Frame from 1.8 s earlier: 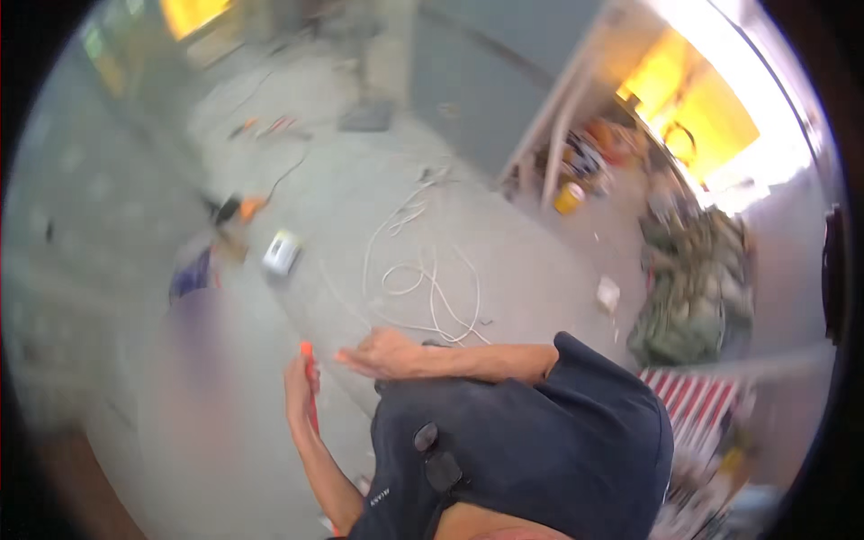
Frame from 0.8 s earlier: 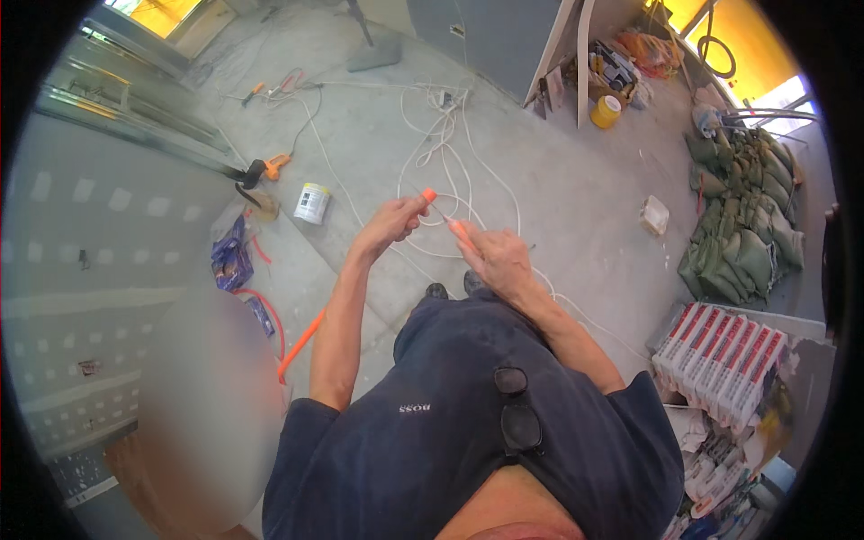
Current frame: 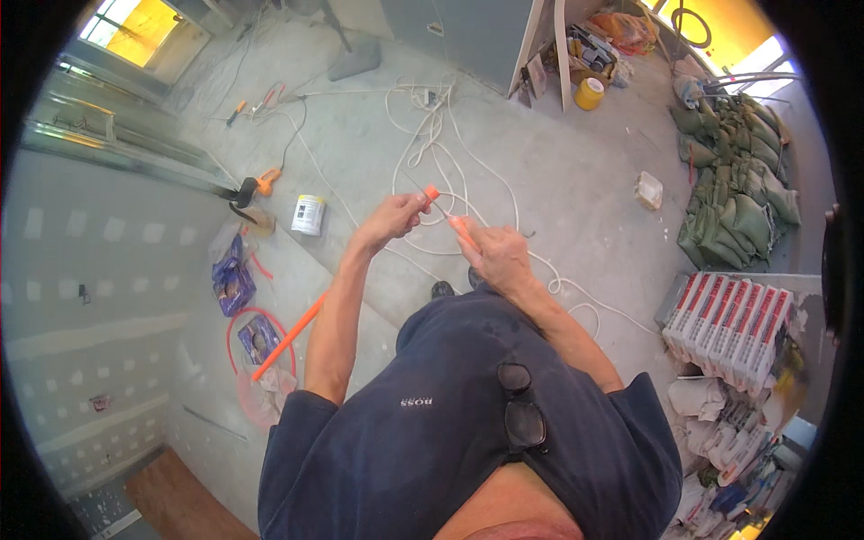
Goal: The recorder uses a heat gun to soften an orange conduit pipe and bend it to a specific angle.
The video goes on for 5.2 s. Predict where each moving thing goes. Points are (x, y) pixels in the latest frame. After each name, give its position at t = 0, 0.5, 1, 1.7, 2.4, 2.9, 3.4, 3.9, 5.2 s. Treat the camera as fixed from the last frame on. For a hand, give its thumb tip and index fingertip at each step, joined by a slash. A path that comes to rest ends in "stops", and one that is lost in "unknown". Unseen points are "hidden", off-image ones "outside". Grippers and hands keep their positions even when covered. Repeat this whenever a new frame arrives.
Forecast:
orange conduit pipe: (325, 296) (327, 290) (320, 295) (296, 292) (259, 192) (229, 112) (173, 127) (142, 123) (116, 142)
small orange-handled saw: (454, 221) (459, 218) (445, 217) (392, 202) (329, 93) (252, 58) (192, 57) (145, 78) (114, 125)
left hand: (424, 195)/(428, 214) (426, 185)/(431, 203) (414, 189)/(422, 205) (362, 182)/(374, 198) (308, 99)/(317, 108) (242, 71)/(242, 81) (186, 74)/(187, 81) (140, 96)/(140, 102) (111, 138)/(111, 142)
right hand: (461, 240)/(459, 219) (471, 240)/(469, 216) (454, 234)/(454, 213) (403, 216)/(399, 196) (338, 98)/(335, 88) (262, 58)/(258, 52) (198, 55)/(194, 53) (152, 75)/(148, 75) (120, 119)/(116, 121)

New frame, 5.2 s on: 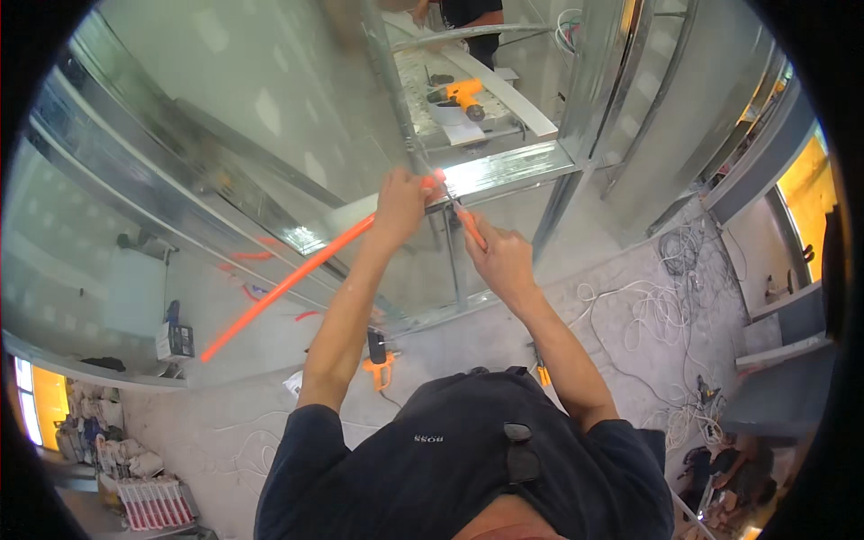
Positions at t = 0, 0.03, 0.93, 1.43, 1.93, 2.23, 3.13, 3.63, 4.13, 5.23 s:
orange conduit pipe: (316, 261) (315, 261) (320, 252) (327, 249) (326, 250) (325, 251) (321, 252) (322, 252) (324, 250) (330, 244)
small orange-handled saw: (460, 211) (460, 211) (459, 208) (461, 209) (456, 199) (453, 198) (460, 201) (452, 203) (453, 205) (445, 199)
right hand: (469, 235)/(475, 217) (469, 235)/(474, 217) (469, 235)/(476, 214) (474, 236)/(477, 211) (468, 224)/(470, 198) (465, 223)/(467, 196) (469, 229)/(475, 204) (463, 232)/(468, 205) (462, 232)/(465, 205) (456, 220)/(455, 193)

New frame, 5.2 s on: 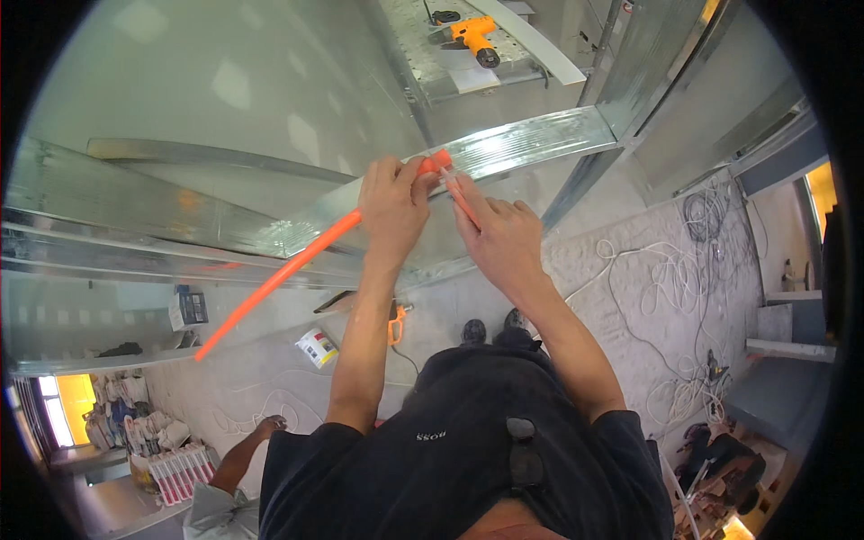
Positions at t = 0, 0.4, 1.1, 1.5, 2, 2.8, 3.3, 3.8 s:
small orange-handled saw: (451, 185) (446, 176) (458, 189) (466, 210) (450, 181) (469, 209) (456, 186) (438, 156)
left hand: (429, 175)/(423, 159) (429, 176)/(423, 161) (430, 177)/(421, 162) (423, 175)/(415, 162) (426, 175)/(420, 160) (420, 167)/(411, 158) (415, 161)/(410, 154) (418, 159)/(412, 149)
right hand: (465, 210)/(464, 177) (460, 206)/(459, 172) (467, 214)/(468, 180) (475, 230)/(478, 197) (462, 210)/(462, 177) (480, 240)/(483, 206) (470, 211)/(468, 182) (456, 181)/(453, 151)

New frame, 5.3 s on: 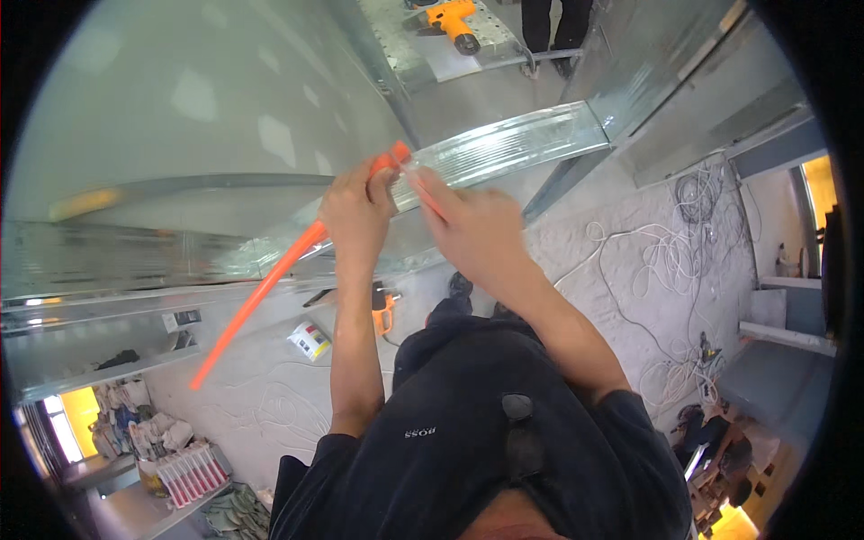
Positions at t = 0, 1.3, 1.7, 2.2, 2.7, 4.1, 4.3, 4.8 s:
small orange-handled saw: (414, 178) (438, 206) (425, 189) (432, 195) (403, 162) (418, 175) (438, 198) (400, 163)
right hand: (433, 208)/(432, 176) (451, 224)/(448, 195) (443, 213)/(439, 186) (439, 208)/(429, 179) (425, 190)/(417, 161) (430, 197)/(428, 173) (444, 209)/(441, 183) (425, 190)/(423, 162)

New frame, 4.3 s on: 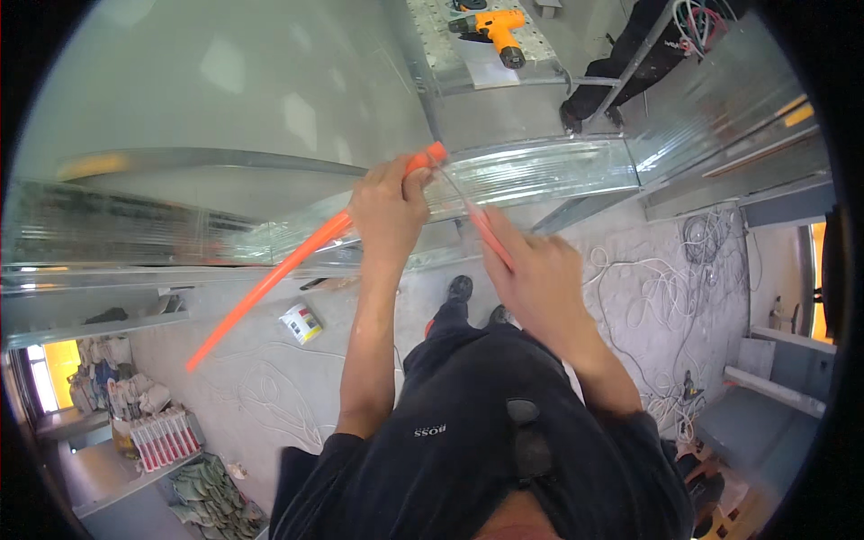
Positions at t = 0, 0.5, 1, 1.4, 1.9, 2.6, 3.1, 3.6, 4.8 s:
small orange-handled saw: (475, 215) (440, 170) (463, 204) (447, 171) (475, 215) (450, 180) (483, 223) (476, 227) (449, 171)
right hand: (478, 226)/(481, 200) (460, 201)/(464, 173) (477, 230)/(480, 202) (464, 199)/(467, 181) (486, 235)/(489, 212) (465, 208)/(465, 181) (496, 253)/(499, 230) (487, 250)/(496, 223) (461, 196)/(465, 179)

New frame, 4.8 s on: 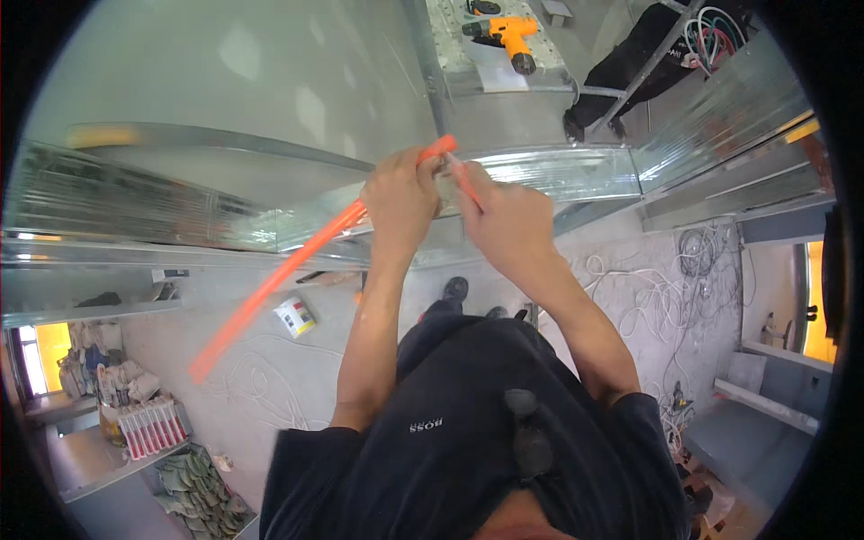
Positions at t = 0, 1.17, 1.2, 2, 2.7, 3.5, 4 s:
orange conduit pipe: (309, 247) (311, 244) (313, 248) (282, 262) (286, 259) stops
small orange-handled saw: (458, 170) (461, 168) (457, 169) (412, 197) (429, 196) stops
left hand: (435, 161)/(426, 159) (429, 159)/(421, 157) (426, 161)/(417, 159) (379, 172)/(374, 173) (377, 163)/(371, 159) stops
right hand: (467, 194)/(472, 178) (468, 184)/(475, 173) (465, 180)/(471, 169) (425, 215)/(430, 204) (434, 212)/(440, 198) (437, 212)/(435, 194) (441, 217)/(436, 196)

